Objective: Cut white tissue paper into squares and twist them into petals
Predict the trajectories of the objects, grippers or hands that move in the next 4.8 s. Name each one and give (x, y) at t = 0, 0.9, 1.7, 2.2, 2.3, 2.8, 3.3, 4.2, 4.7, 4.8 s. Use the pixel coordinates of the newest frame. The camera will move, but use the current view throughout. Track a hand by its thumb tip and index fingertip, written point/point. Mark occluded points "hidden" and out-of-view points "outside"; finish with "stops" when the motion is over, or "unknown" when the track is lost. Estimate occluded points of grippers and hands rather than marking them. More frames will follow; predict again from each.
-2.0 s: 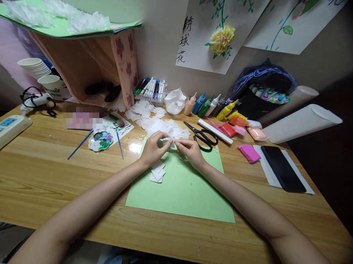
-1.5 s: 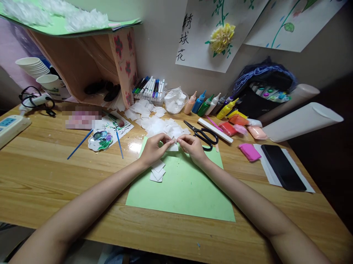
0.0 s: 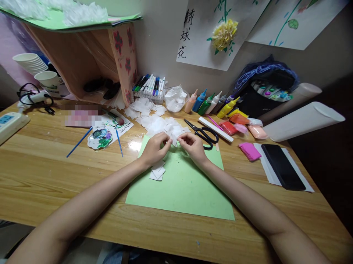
right hand: (178, 139)/(178, 141) (180, 136)/(183, 142) (175, 143)/(169, 137) (175, 144)/(167, 142) (175, 144)/(168, 143) (175, 140)/(180, 152) (175, 141)/(172, 146) (175, 142)/(170, 142) stops

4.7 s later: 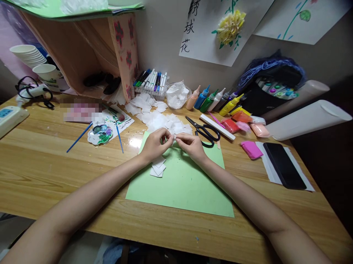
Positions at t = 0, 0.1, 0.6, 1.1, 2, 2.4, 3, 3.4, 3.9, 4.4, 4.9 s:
white tissue square: (175, 138) (175, 138) (177, 138) (177, 138) (177, 135) (178, 133) (176, 138) (184, 132) (178, 134) (185, 131) (181, 135)
left hand: (174, 138)/(171, 141) (173, 138)/(171, 141) (177, 142)/(174, 142) (177, 143)/(173, 144) (173, 137)/(172, 140) (170, 136)/(169, 140) (171, 142)/(168, 144) (167, 137)/(165, 140) (171, 132)/(170, 132) (166, 129)/(164, 133) (167, 137)/(167, 137)
right hand: (175, 140)/(171, 138) (175, 140)/(171, 139) (176, 140)/(175, 140) (177, 142)/(176, 143) (182, 134)/(184, 136) (186, 130)/(187, 133) (179, 134)/(183, 141) (191, 127)/(191, 135) (183, 132)/(185, 139) (190, 125)/(191, 130) (179, 135)/(179, 133)

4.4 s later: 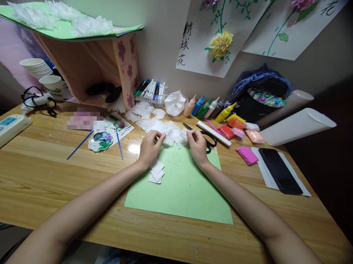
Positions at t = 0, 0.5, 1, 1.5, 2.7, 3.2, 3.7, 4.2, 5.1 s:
white tissue square: (157, 167) (157, 167) (157, 167) (157, 167) (170, 140) (171, 144) stops
left hand: (165, 135)/(163, 140) (165, 143)/(165, 144) (158, 132)/(159, 131) (170, 96)/(171, 92) (168, 140)/(167, 138) (170, 144)/(169, 145) (169, 144)/(168, 146) (171, 144)/(170, 147) (171, 144)/(172, 146)
right hand: (188, 132)/(188, 137) (177, 141)/(177, 140) (174, 147)/(167, 142) (176, 142)/(171, 137) (175, 141)/(176, 150) (174, 144)/(173, 152) (171, 147)/(168, 147) (172, 145)/(172, 148) (173, 143)/(175, 144)

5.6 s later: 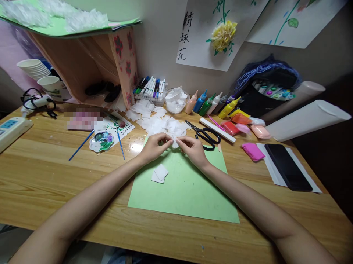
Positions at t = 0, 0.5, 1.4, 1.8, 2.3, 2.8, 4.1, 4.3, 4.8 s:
white tissue square: (175, 143) (185, 136) (174, 144) (173, 144) (173, 144) (173, 145) (174, 143) (172, 138) (176, 139)
white tissue square: hidden (172, 144) (169, 157) stops
left hand: (173, 141)/(173, 143) (169, 141)/(165, 145) (172, 143)/(169, 143) (170, 144)/(167, 145) (171, 143)/(168, 147) (171, 144)/(168, 147) (171, 142)/(170, 145) (169, 139)/(168, 143) (174, 143)/(171, 145)
right hand: (178, 140)/(175, 143) (188, 131)/(187, 135) (176, 141)/(171, 146) (174, 145)/(170, 144) (175, 143)/(172, 145) (175, 144)/(174, 147) (176, 142)/(177, 145) (178, 139)/(179, 143) (178, 140)/(181, 147)

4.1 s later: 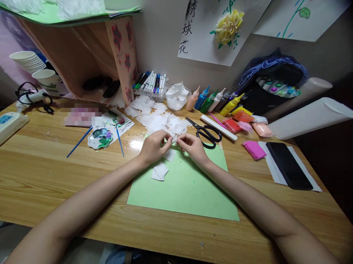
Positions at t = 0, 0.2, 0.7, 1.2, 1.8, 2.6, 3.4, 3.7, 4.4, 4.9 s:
white tissue square: (174, 140) (172, 135) (177, 137) (187, 129) (174, 141) (173, 143) (173, 143) (173, 144) (172, 143) (174, 140)
left hand: (171, 139)/(170, 142) (169, 136)/(168, 140) (174, 140)/(171, 143) (165, 130)/(162, 136) (172, 140)/(170, 142) (172, 144)/(169, 144) (173, 141)/(167, 145) (172, 140)/(168, 145) (173, 140)/(170, 150) (174, 141)/(172, 146)
right hand: (176, 140)/(177, 142) (179, 136)/(180, 140) (178, 138)/(182, 145) (185, 131)/(188, 129) (177, 139)/(177, 149) (175, 141)/(178, 153) (174, 143)/(175, 143) (174, 143)/(174, 144) (174, 143)/(174, 141) (176, 141)/(175, 137)

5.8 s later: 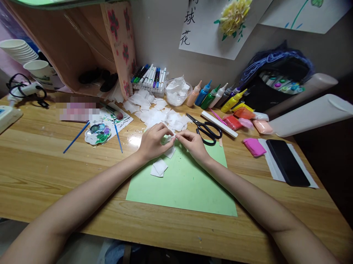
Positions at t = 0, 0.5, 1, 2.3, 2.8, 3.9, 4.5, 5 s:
white tissue square: (169, 152) (169, 152) (169, 152) (169, 152) (169, 152) (170, 145) (173, 137) (176, 130)
left hand: (174, 138)/(172, 136) (171, 137)/(168, 140) (171, 138)/(169, 141) (171, 136)/(172, 138) (157, 124)/(158, 130) (159, 127)/(161, 127) (170, 134)/(167, 142) (169, 134)/(166, 142)
right hand: (176, 135)/(175, 139) (174, 139)/(171, 139) (174, 139)/(172, 140) (175, 138)/(177, 141) (177, 135)/(181, 139) (175, 146)/(175, 147) (179, 138)/(179, 138) (184, 132)/(185, 133)

